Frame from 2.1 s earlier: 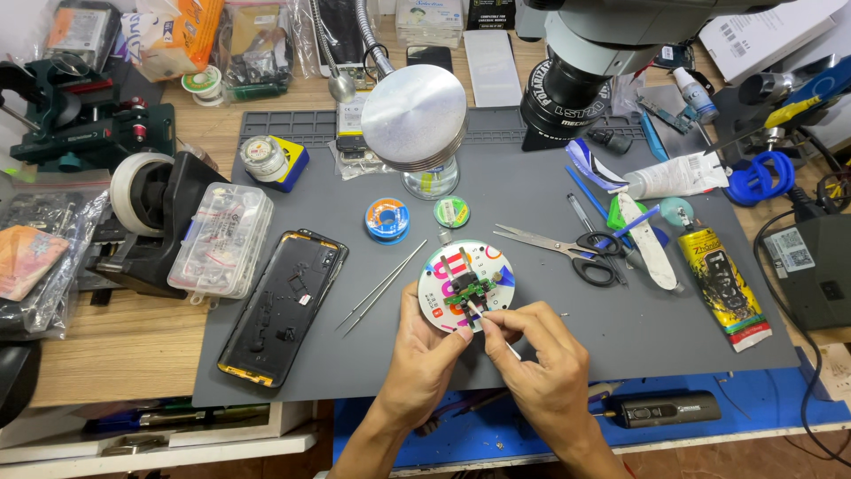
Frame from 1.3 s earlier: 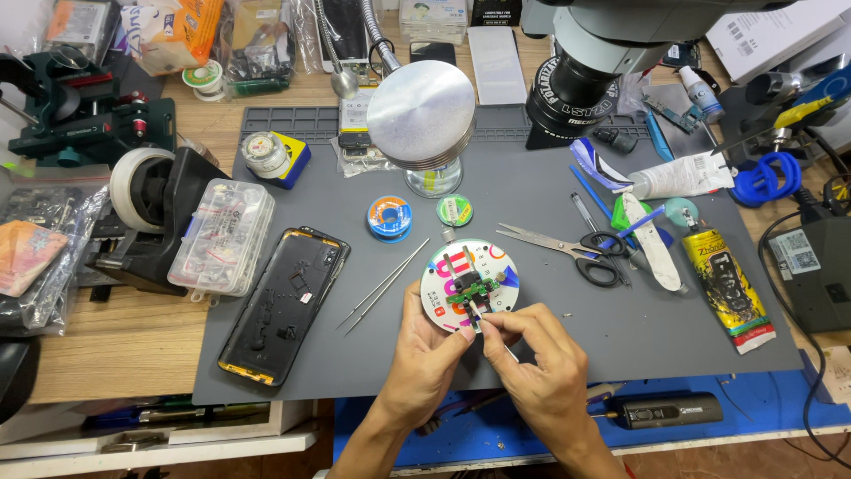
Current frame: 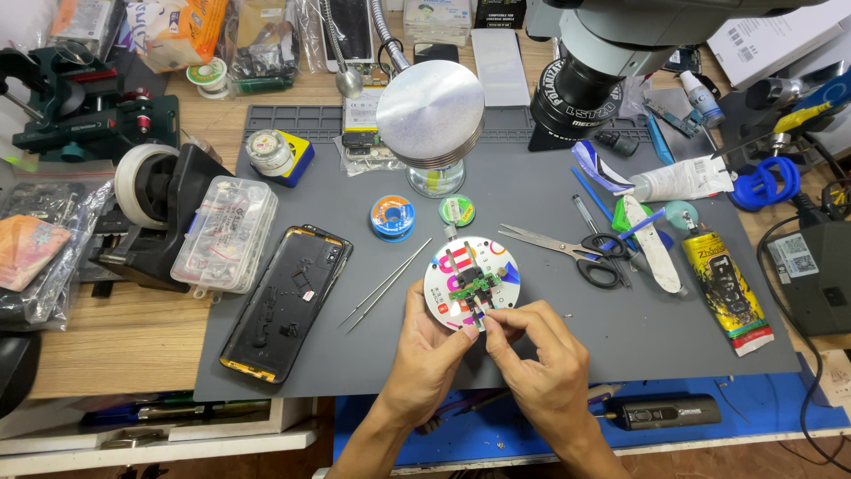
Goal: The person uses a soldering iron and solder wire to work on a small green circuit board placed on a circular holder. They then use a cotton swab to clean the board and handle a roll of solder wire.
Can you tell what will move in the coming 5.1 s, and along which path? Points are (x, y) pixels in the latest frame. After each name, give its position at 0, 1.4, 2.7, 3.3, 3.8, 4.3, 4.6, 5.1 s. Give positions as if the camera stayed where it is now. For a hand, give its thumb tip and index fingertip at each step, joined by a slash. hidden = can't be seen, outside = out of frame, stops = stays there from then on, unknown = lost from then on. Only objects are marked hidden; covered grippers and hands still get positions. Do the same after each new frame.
white cotton swab: (487, 317) (489, 310) (540, 313) (497, 322) (501, 328) (489, 321) (499, 317) (515, 300)
left hand: (476, 327)/(453, 277) (476, 325)/(449, 275) (466, 312)/(452, 275) (473, 313)/(454, 277) stops
right hand: (489, 323)/(490, 317) (491, 313)/(494, 313) (540, 328)/(539, 299) (503, 329)/(505, 328) (502, 331)/(504, 332) (499, 327)/(495, 319) (507, 326)/(506, 320) (530, 311)/(523, 299)

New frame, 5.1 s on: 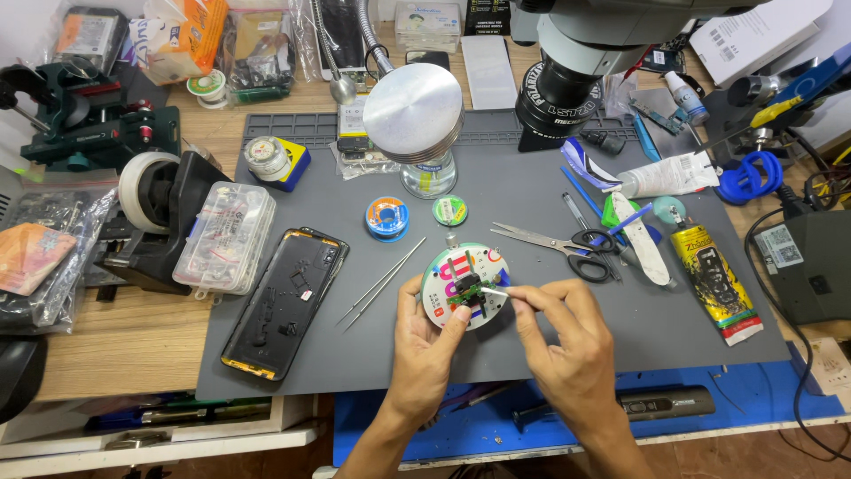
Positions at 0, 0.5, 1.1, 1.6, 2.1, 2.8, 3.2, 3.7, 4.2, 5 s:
round white holder with green circuit board: (465, 286) (470, 291) (467, 292) (469, 292) (467, 292) (465, 293) (446, 307) (470, 325) (467, 313) (439, 278)
white cotton swab: (505, 294) (498, 301) (489, 302) (497, 297) (500, 293) (533, 285) (553, 271) stops
left hand: (465, 310)/(445, 275) (463, 307)/(451, 269) (461, 306)/(452, 267) (461, 306)/(452, 269) (460, 306)/(451, 268) (455, 305)/(447, 270) (435, 307)/(420, 271) (461, 323)/(455, 286) (457, 314)/(445, 278) (436, 298)/(412, 257)
right hand: (519, 304)/(512, 292) (517, 303)/(506, 294) (509, 303)/(501, 294) (512, 301)/(504, 295) (517, 295)/(509, 289) (547, 288)/(536, 284) (591, 277)/(590, 255) (526, 266)/(517, 257) (506, 249)/(507, 248) (483, 292)/(473, 279)

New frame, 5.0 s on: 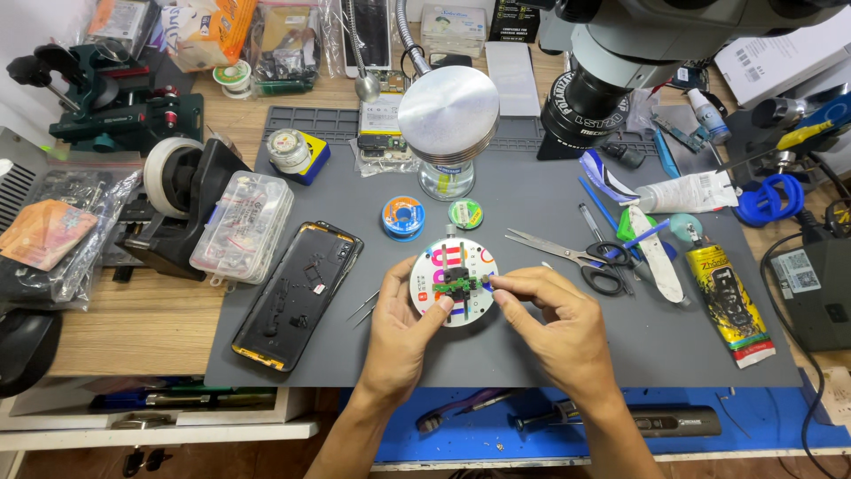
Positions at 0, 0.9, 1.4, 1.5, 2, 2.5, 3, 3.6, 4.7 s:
right hand: (498, 297)/(489, 284) (471, 296)/(467, 291) (472, 296)/(470, 292) (471, 297)/(471, 294) (478, 296)/(488, 290) (475, 305)/(499, 249) (470, 302)/(492, 249) (474, 303)/(488, 252) (472, 328)/(487, 265)

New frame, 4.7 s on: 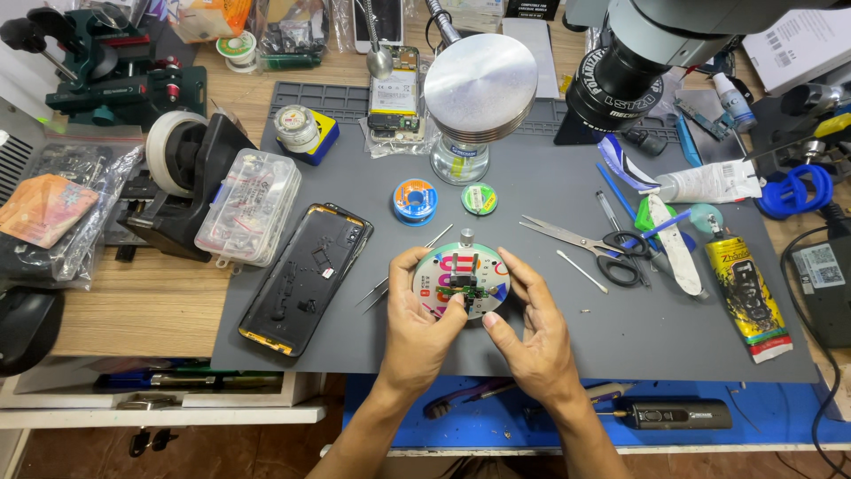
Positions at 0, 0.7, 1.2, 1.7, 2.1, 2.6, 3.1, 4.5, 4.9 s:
round white holder with green circuit board: (461, 281) (470, 277) (478, 304) (503, 283) (501, 285) (509, 294) (509, 296) (494, 290) (494, 288)
left hand: (461, 296)/(433, 255) (459, 301)/(446, 242) (433, 285)/(445, 244) (515, 340)/(466, 252) (500, 335)/(468, 267) (497, 344)/(477, 279) (499, 347)/(479, 285) (496, 334)/(492, 292) (495, 331)/(479, 267)
right hand: (486, 317)/(502, 253) (494, 304)/(510, 246) (529, 297)/(509, 277) (542, 307)/(525, 291) (537, 319)/(539, 281) (543, 321)/(547, 272) (556, 313)/(548, 275) (502, 337)/(525, 269) (501, 339)/(529, 267)

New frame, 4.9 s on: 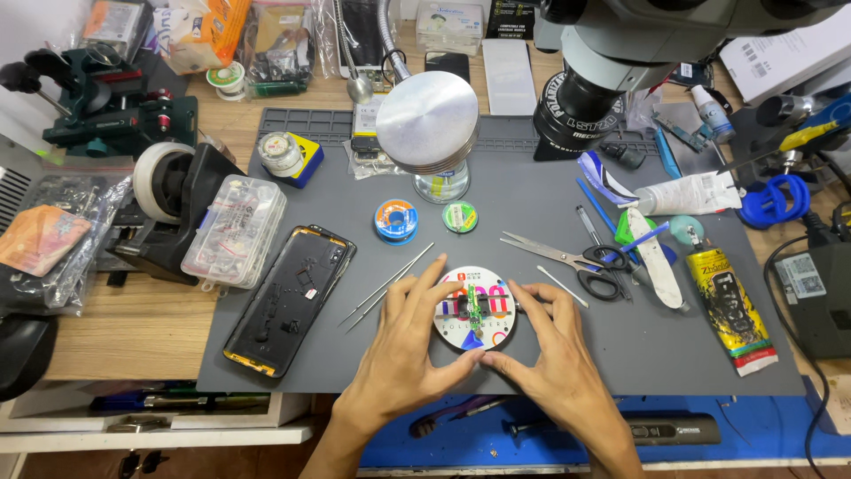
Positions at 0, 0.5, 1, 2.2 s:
blue spool of solder wire: (395, 221) (389, 217) (467, 340) (438, 327)
left hand: (474, 352)/(457, 289) (406, 229)/(392, 186) (469, 380)/(466, 329) (403, 329)/(432, 305)
right hand: (484, 359)/(510, 286) (546, 330)/(540, 307) (526, 328)/(498, 308) (478, 336)/(478, 328)

